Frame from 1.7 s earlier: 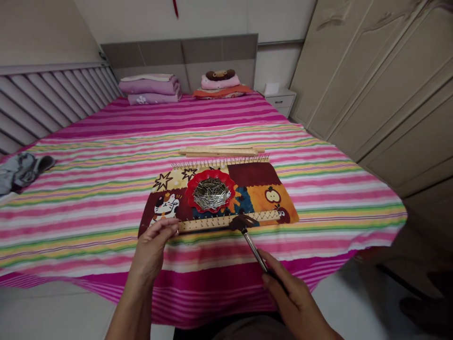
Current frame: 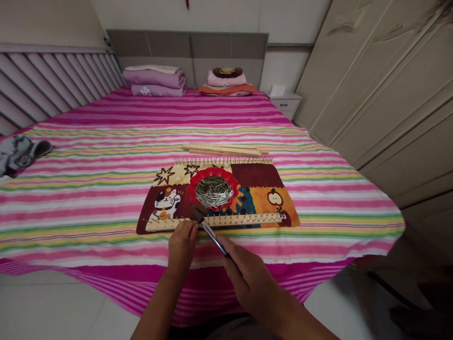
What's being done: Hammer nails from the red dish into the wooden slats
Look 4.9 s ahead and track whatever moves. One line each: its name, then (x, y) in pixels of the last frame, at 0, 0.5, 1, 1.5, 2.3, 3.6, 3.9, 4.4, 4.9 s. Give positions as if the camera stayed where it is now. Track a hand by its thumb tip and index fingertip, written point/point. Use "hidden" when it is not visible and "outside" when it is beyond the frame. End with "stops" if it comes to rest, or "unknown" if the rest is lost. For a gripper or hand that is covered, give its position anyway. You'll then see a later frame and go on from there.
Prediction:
claw hammer with steel shaft and black grip: (216, 240) (249, 242) (259, 247) (256, 248) (250, 248) (221, 238) (252, 243) (257, 247) (251, 249)
small steel nail: hidden hidden hidden (189, 200) (189, 221) (191, 222) hidden hidden hidden
left hand: (196, 226)/(198, 229) (193, 222)/(195, 218) (204, 198)/(201, 200) (191, 200)/(188, 201) (188, 221)/(185, 222) (189, 226)/(189, 224) (189, 207)/(190, 207) (203, 197)/(202, 200) (185, 202)/(180, 201)
right hand: (226, 260)/(212, 233) (260, 271)/(251, 242) (270, 274)/(262, 246) (266, 276)/(259, 247) (262, 276)/(255, 247) (233, 264)/(223, 235) (263, 274)/(256, 245) (267, 273)/(260, 246) (262, 278)/(254, 249)

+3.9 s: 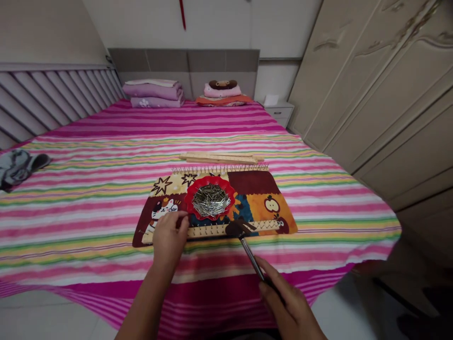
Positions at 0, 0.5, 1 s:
left hand: (186, 218)/(187, 217) (200, 206)/(200, 210) (182, 213)/(177, 212)

